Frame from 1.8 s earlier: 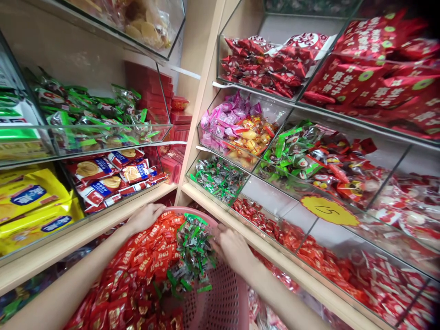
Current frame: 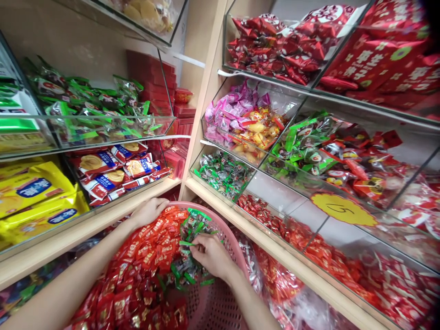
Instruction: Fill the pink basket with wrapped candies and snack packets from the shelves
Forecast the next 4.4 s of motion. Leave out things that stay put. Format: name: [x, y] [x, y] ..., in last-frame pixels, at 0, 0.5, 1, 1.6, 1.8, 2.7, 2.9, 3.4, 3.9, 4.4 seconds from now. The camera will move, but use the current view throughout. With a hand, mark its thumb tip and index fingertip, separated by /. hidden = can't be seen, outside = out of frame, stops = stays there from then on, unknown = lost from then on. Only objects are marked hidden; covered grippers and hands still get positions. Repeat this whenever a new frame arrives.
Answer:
pink plastic basket: [179, 276] [179, 275] [179, 274] [183, 269] [183, 267] [182, 272] stops
green-edged wrapped candy: [188, 244] [198, 241] [194, 244] hidden hidden hidden hidden hidden hidden hidden
green-edged wrapped candy: hidden hidden hidden hidden [215, 175] [209, 223] [211, 224] [211, 233] [209, 231] hidden
right hand: [193, 247]/[193, 253] [204, 243]/[203, 249] [201, 244]/[200, 245] [211, 195]/[209, 197] [215, 180]/[215, 175] [216, 222]/[218, 227] [215, 225]/[221, 229] [211, 232]/[218, 233] [208, 227]/[215, 228] [213, 214]/[217, 219]

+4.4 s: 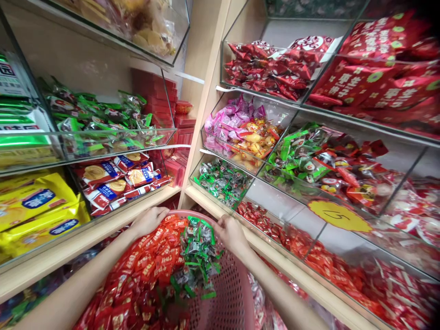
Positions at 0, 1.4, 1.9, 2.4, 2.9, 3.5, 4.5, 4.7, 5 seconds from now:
green-edged wrapped candy: hidden [199, 242] [175, 258] [176, 263] hidden hidden hidden hidden hidden
green-edged wrapped candy: hidden hidden hidden hidden hidden [214, 187] [218, 188] [220, 188] [205, 216]
right hand: [214, 223]/[217, 228] [202, 240]/[203, 243] [177, 258]/[174, 259] [178, 264]/[180, 268] [193, 219]/[188, 215] [212, 189]/[216, 188] [219, 186]/[218, 189] [219, 184]/[217, 185] [213, 214]/[208, 211]

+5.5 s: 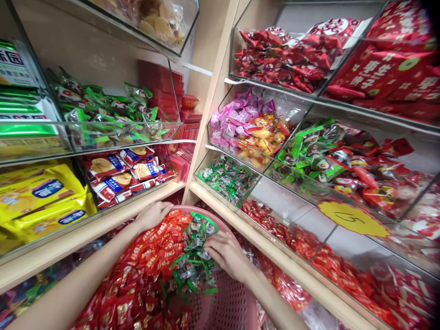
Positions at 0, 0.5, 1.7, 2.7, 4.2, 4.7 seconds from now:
pink plastic basket: [186, 280] [185, 279] [188, 272] [185, 278] [189, 268] [187, 272]
green-edged wrapped candy: [204, 249] [194, 252] hidden hidden hidden hidden
green-edged wrapped candy: hidden hidden [217, 176] [210, 237] hidden hidden
right hand: [207, 250]/[204, 253] [195, 251]/[194, 251] [211, 183]/[218, 175] [215, 244]/[208, 237] [206, 177]/[209, 174] [204, 175]/[208, 179]

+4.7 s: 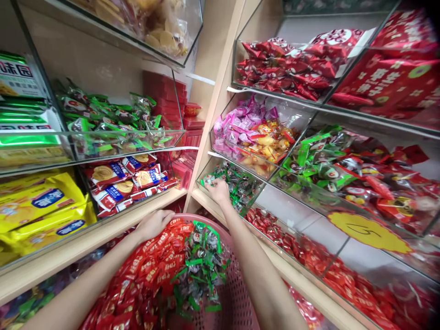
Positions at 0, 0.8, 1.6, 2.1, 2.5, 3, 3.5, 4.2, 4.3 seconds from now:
green-edged wrapped candy: [209, 182] [229, 239] [224, 245] hidden hidden hidden hidden hidden hidden
green-edged wrapped candy: hidden hidden hidden hidden hidden [222, 195] [205, 228] [207, 235] hidden
right hand: [206, 182]/[210, 185] [231, 246]/[232, 239] [228, 251]/[225, 236] [229, 223]/[226, 216] [220, 195]/[223, 196] [222, 196]/[223, 200] [210, 227]/[211, 229] [212, 229]/[212, 233] [214, 224]/[213, 229]

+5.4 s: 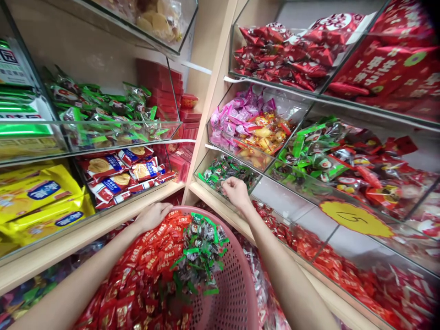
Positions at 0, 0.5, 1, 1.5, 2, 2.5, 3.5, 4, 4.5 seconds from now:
green-edged wrapped candy: [223, 188] [222, 261] [208, 268] hidden hidden hidden hidden hidden hidden
right hand: [223, 183]/[224, 189] [220, 255]/[228, 262] [212, 260]/[218, 264] [210, 254]/[211, 261] [207, 264]/[204, 265] [203, 268]/[202, 264] [203, 273]/[200, 266] [225, 196]/[220, 195] [228, 199]/[228, 196]

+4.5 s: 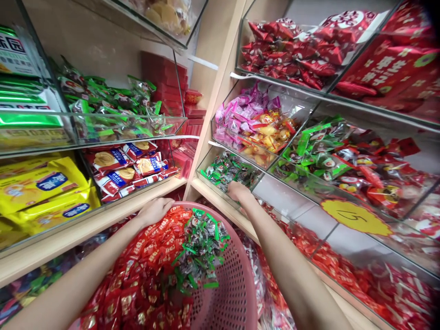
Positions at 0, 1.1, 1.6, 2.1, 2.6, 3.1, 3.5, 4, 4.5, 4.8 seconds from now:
green-edged wrapped candy: hidden [230, 183] [200, 215] [199, 215] hidden hidden hidden hidden hidden hidden
green-edged wrapped candy: hidden hidden hidden hidden hidden [222, 184] [227, 179] [197, 250] [180, 278] [180, 277]
right hand: [230, 196]/[229, 193] [228, 185]/[228, 187] [204, 213]/[203, 217] [201, 216]/[203, 215] [224, 186]/[221, 185] [220, 189]/[222, 188] [225, 186]/[227, 183] [202, 258]/[197, 252] [186, 294]/[185, 286] [185, 290]/[184, 283]

